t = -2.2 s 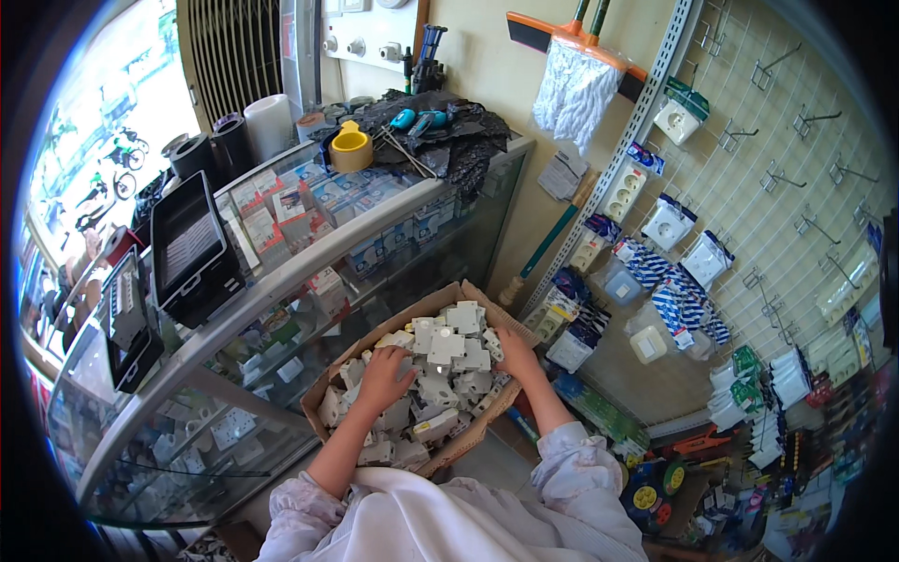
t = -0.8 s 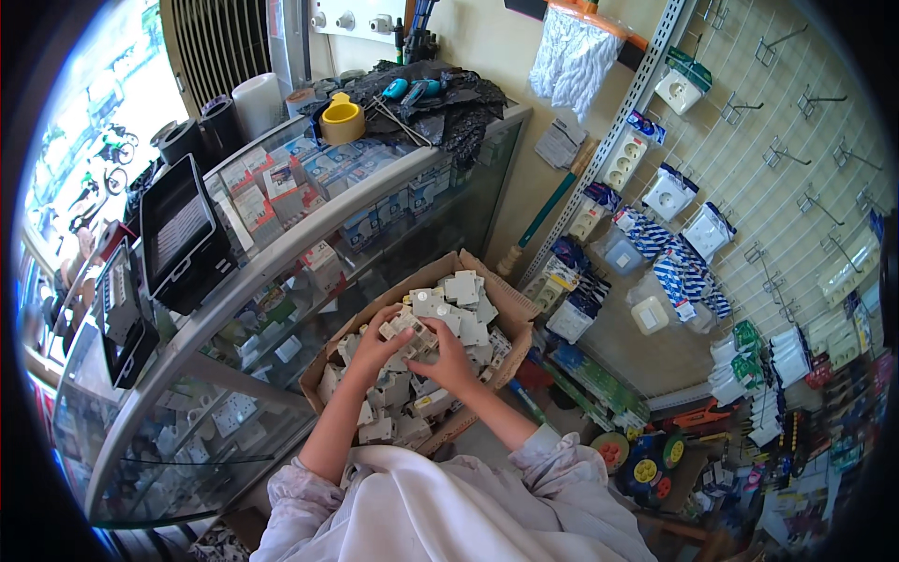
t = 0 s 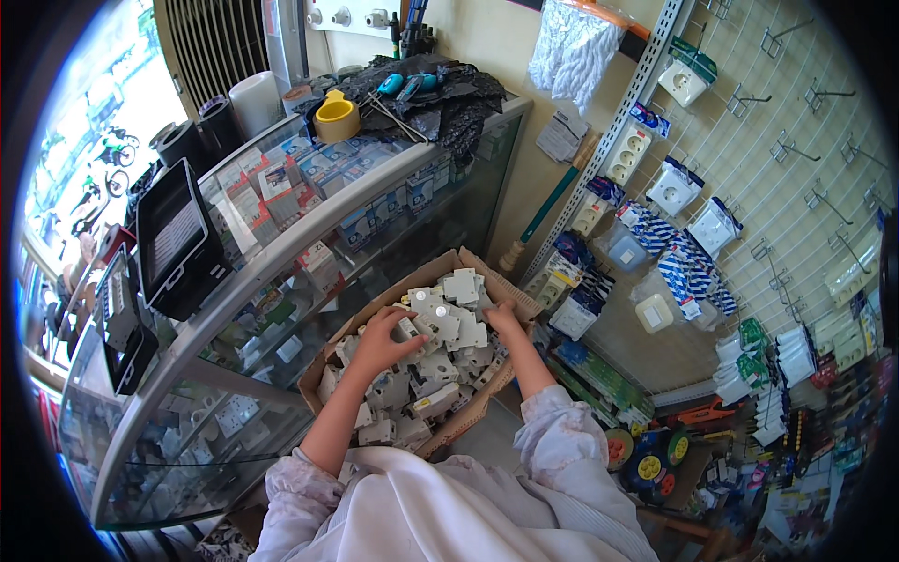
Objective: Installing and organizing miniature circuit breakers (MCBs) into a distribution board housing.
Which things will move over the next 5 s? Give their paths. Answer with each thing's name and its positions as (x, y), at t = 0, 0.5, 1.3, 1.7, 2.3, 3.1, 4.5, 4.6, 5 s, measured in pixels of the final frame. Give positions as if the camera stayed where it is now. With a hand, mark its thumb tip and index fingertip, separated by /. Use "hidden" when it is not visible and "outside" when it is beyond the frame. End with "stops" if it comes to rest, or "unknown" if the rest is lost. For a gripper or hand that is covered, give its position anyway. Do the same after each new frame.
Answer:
slim white circuit breaker: (406, 330) (377, 333) (330, 336) (320, 352) (317, 368) (288, 387) (179, 421) (170, 422) (115, 410)
circuit breaker with blue switch: hidden hidden hidden hidden (326, 370) (304, 385) (192, 417) (181, 415) (125, 403)
cream circuit breaker: (485, 302) (511, 293) (389, 319) stops
left hand: (425, 342)/(414, 317) (443, 329)/(419, 299) (344, 352)/(331, 327) (323, 355)/(323, 340) (321, 369)/(329, 350) (291, 388)/(312, 363) (197, 424)/(205, 396) (186, 427)/(196, 399) (129, 406)/(142, 384)
right hand: (481, 312)/(497, 304) (516, 292)/(529, 284) (375, 360)/(369, 341) (379, 376)/(371, 367) (338, 380)/(329, 338) (312, 424)/(289, 357) (207, 455)/(164, 399) (200, 451)/(154, 395) (144, 427)/(99, 389)

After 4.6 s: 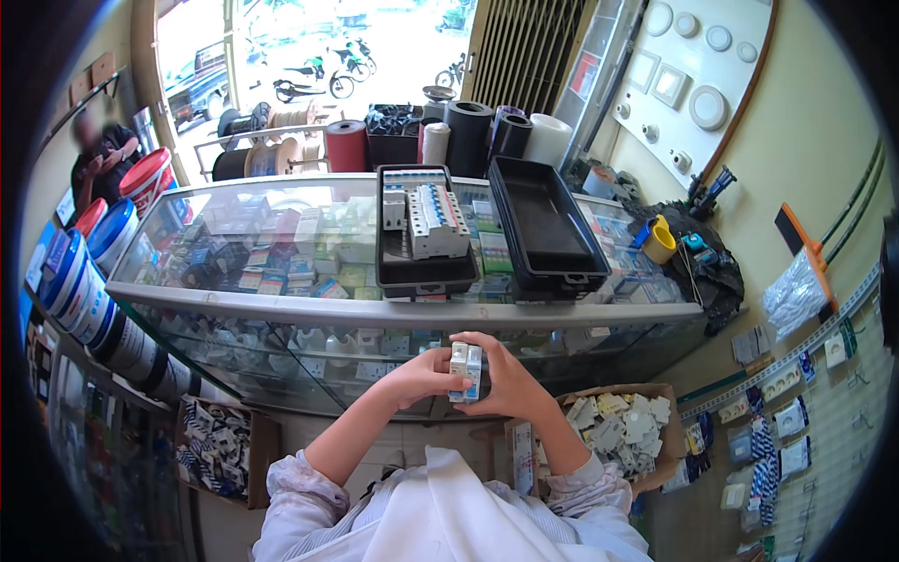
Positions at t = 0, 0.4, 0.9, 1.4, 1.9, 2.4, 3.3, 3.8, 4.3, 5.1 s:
slim white circuit breaker: (459, 370) (407, 311) (389, 234) (396, 232) (396, 232) (387, 229) hidden hidden hidden hidden
circuit breaker with blue switch: (473, 372) (425, 315) (406, 233) (412, 231) (412, 233) (397, 228) hidden hidden hidden hidden
left hand: (471, 385)/(474, 364) (430, 323)/(436, 310) (366, 231)/(363, 224) (400, 270)/(388, 226) (399, 269)/(389, 233) (400, 248)/(398, 217) (614, 452)/(625, 441) (642, 441)/(655, 429) (628, 443)/(644, 429) (639, 453)/(655, 440)
right hand: (459, 412)/(464, 337) (419, 351)/(407, 275) (404, 268)/(401, 211) (407, 266)/(409, 210) (410, 268)/(416, 210) (460, 261)/(477, 213) (644, 487)/(648, 481) (653, 461)/(659, 449) (635, 469)/(639, 461) (646, 463)/(650, 453)

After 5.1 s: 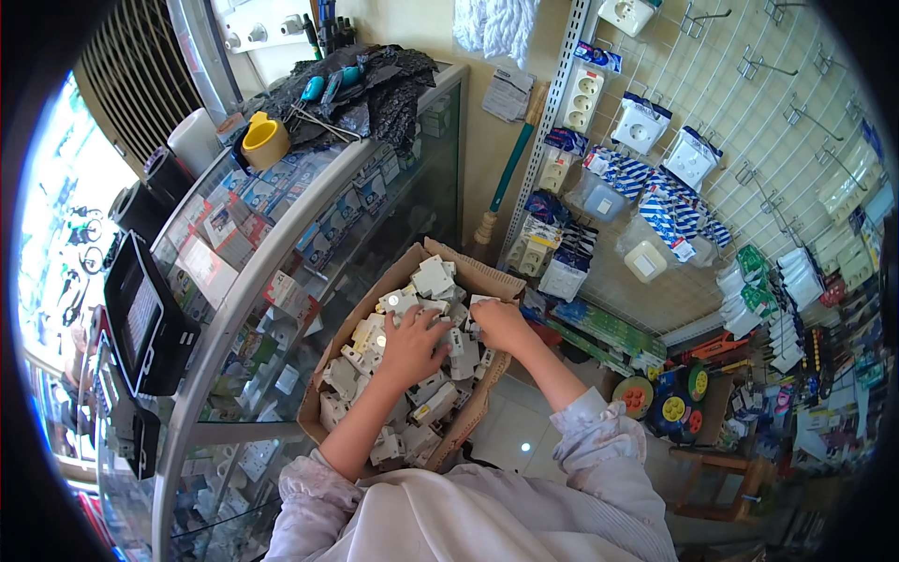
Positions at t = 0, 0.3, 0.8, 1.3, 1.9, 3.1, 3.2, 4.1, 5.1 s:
wide grey multi-pole breaker: (482, 312) (471, 348) (462, 371) (471, 371) stops
breaker pair with black switches: hidden hidden hidden hidden (472, 294) (455, 336) (454, 334) (454, 346) (204, 454)
left hand: (446, 350)/(449, 323) (433, 367)/(429, 349) (423, 362)/(425, 342) (418, 356)/(419, 335) (406, 349)/(406, 330) (461, 361)/(436, 347) (460, 358)/(433, 344) (457, 379)/(437, 339) (227, 468)/(196, 442)
right hand: (486, 333)/(480, 319) (480, 367)/(470, 351) (468, 394)/(460, 379) (459, 307)/(465, 306) (463, 302)/(480, 301) (477, 336)/(468, 302) (474, 335)/(467, 303) (464, 353)/(462, 308) (247, 452)/(219, 422)

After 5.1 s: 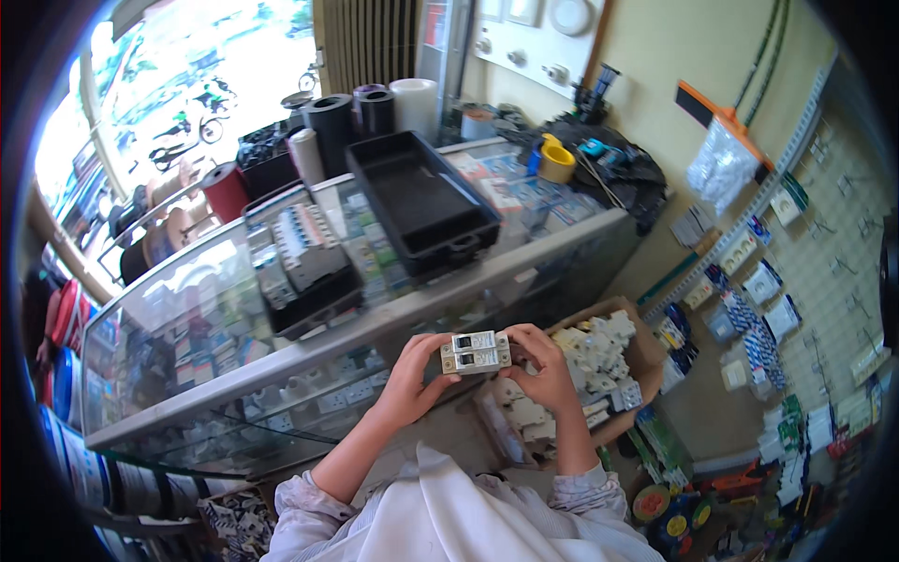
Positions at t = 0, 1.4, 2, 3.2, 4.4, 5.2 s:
breaker pair with black switches: (475, 351) (304, 302) stops
white double-pole breaker: hidden hidden hidden hidden (595, 351) (625, 345)
left hand: (457, 379)/(450, 338) (291, 322)/(280, 302) (289, 317)/(287, 313) (323, 319)/(324, 302) (594, 364)/(578, 330) (616, 369)/(626, 326)
right hand: (498, 372)/(501, 333) (334, 306)/(323, 279) (332, 299)/(328, 290) (445, 292)/(435, 274) (591, 378)/(608, 343) (627, 356)/(634, 329)

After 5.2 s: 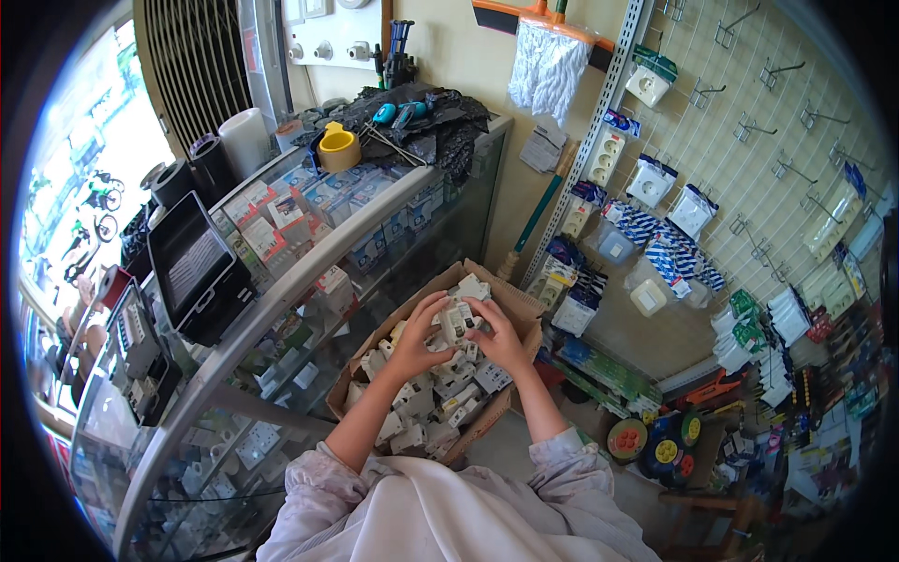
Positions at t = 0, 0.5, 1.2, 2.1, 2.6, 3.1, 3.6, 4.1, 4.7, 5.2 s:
slim white circuit breaker: (124, 373) (124, 373) (124, 373) (124, 373) (124, 373) (124, 373) (124, 373) (124, 373) (124, 373) (142, 366)
circuit breaker with blue switch: (126, 367) (126, 367) (126, 367) (126, 367) (126, 367) (126, 367) (126, 367) (126, 367) (126, 367) (145, 358)
breaker pair with black switches: (143, 394) (143, 394) (143, 394) (143, 394) (143, 394) (143, 394) (143, 394) (143, 394) (143, 394) (162, 388)
white double-pole breaker: (457, 323) (444, 335) (395, 365) (278, 396) (213, 390) (156, 360) (166, 357) (164, 359) (182, 352) (201, 344)
left hand: (457, 353)/(450, 301) (439, 367)/(431, 306) (392, 399)/(385, 342) (285, 429)/(260, 369) (228, 419)/(192, 357) (131, 393)/(118, 365) (131, 398)/(126, 384) (136, 400)/(131, 389) (126, 391)/(128, 382) (136, 366)/(150, 354)
right hand: (461, 336)/(465, 300) (444, 356)/(445, 312) (388, 393)/(378, 344) (276, 423)/(246, 375) (215, 413)/(180, 373) (157, 362)/(146, 334) (162, 363)/(152, 337) (156, 356)/(158, 333) (166, 310)/(172, 320) (158, 292)/(161, 320)

